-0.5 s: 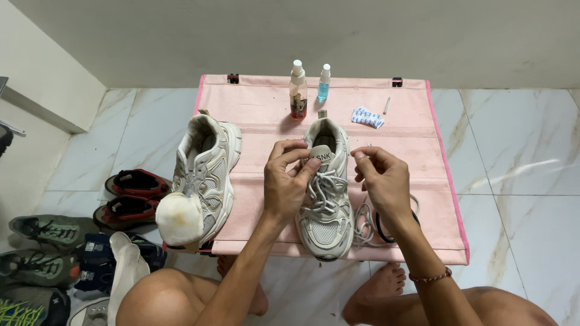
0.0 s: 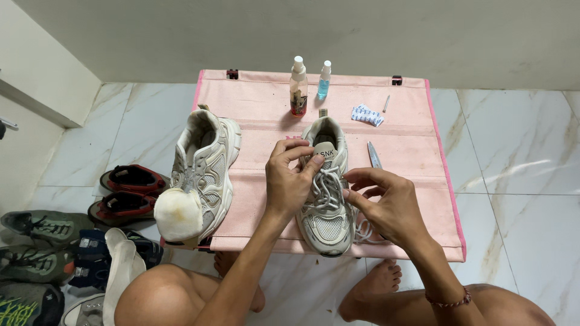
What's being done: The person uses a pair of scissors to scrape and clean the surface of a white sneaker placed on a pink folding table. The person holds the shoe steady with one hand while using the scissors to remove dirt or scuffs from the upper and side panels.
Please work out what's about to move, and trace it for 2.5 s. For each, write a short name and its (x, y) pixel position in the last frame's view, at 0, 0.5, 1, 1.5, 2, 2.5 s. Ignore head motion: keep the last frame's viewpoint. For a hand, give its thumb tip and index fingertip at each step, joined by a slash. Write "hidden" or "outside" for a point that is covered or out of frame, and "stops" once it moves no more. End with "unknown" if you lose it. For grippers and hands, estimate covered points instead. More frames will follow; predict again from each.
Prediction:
left hand: (320, 155)/(317, 152) (337, 180)/(325, 156) (336, 178)/(326, 144) (344, 179)/(330, 142) (340, 192)/(330, 152) (338, 191)/(330, 156)
right hand: (342, 192)/(345, 175) (345, 187)/(344, 179) (348, 180)/(348, 183) (356, 181)/(358, 185) (363, 180)/(364, 181) (350, 182)/(351, 181)

